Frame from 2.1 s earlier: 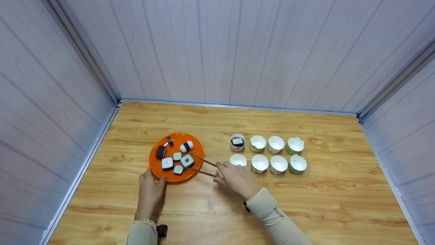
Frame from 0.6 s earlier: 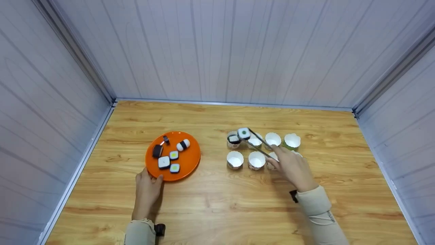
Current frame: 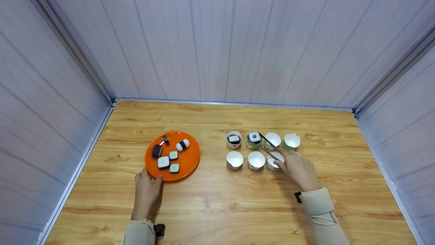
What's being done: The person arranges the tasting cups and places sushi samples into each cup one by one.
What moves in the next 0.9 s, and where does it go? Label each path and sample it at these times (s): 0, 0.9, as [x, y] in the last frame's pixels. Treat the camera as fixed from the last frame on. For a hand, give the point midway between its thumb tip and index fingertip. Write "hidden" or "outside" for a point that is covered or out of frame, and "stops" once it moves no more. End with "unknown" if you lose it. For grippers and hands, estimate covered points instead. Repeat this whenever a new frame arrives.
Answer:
metal tongs: [271, 150] [251, 149]
right hand: [275, 155] [254, 152]

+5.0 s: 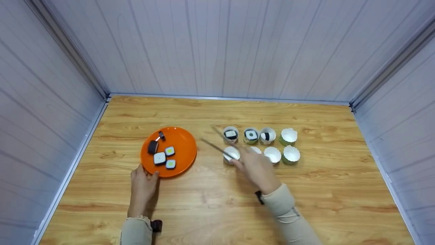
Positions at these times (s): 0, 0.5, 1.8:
metal tongs: [225, 146] [187, 158] [224, 147]
small sushi roll with yellow center: [170, 151] [170, 151] [206, 136]
right hand: [230, 151] [196, 161] [229, 153]

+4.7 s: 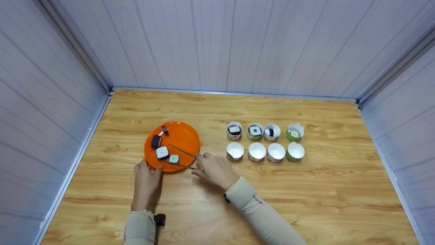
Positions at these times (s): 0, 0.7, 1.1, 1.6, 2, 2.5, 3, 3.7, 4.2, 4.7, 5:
metal tongs: [184, 160] [179, 158] [190, 156] [229, 153] [253, 155] [253, 158] [253, 155] [212, 158] [192, 165] stops
large square sushi roll with pale center: [162, 152] [162, 152] [173, 147] [212, 142] [237, 143] [237, 147] stops
right hand: [193, 164] [187, 164] [198, 159] [237, 159] [260, 161] [260, 164] [260, 162] [220, 162] [199, 169] stops

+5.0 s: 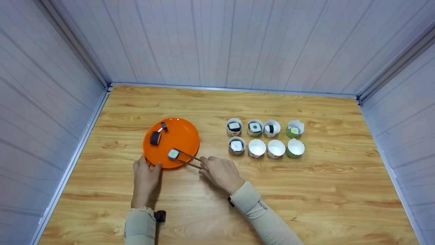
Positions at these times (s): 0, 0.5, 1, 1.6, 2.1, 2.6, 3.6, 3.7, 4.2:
metal tongs: [190, 161] [214, 152] [265, 151] [273, 158] [267, 155] [216, 144] [174, 143] stops
small sushi roll with lime center: [173, 154] [196, 142] [248, 139] [256, 153] stops
right hand: [198, 166] [221, 156] [270, 161] [278, 168] [272, 163] [223, 148] [181, 145] [181, 145] [185, 145]

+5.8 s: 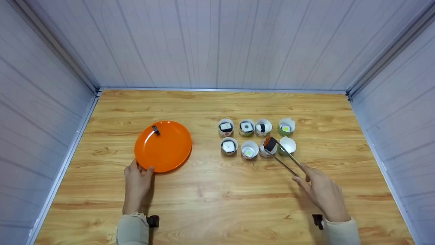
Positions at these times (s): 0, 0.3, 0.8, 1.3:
metal tongs: [287, 161] [286, 161] [266, 147] [205, 133]
right hand: [293, 170] [292, 171] [272, 157] [211, 137]

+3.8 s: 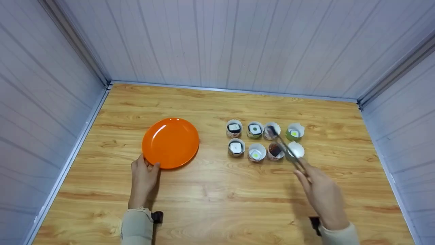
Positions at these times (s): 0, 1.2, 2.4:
metal tongs: [289, 152] [306, 165] [192, 147]
orange nigiri with black band: [272, 131] [292, 150] [292, 150]
right hand: [293, 164] [307, 174] [201, 154]

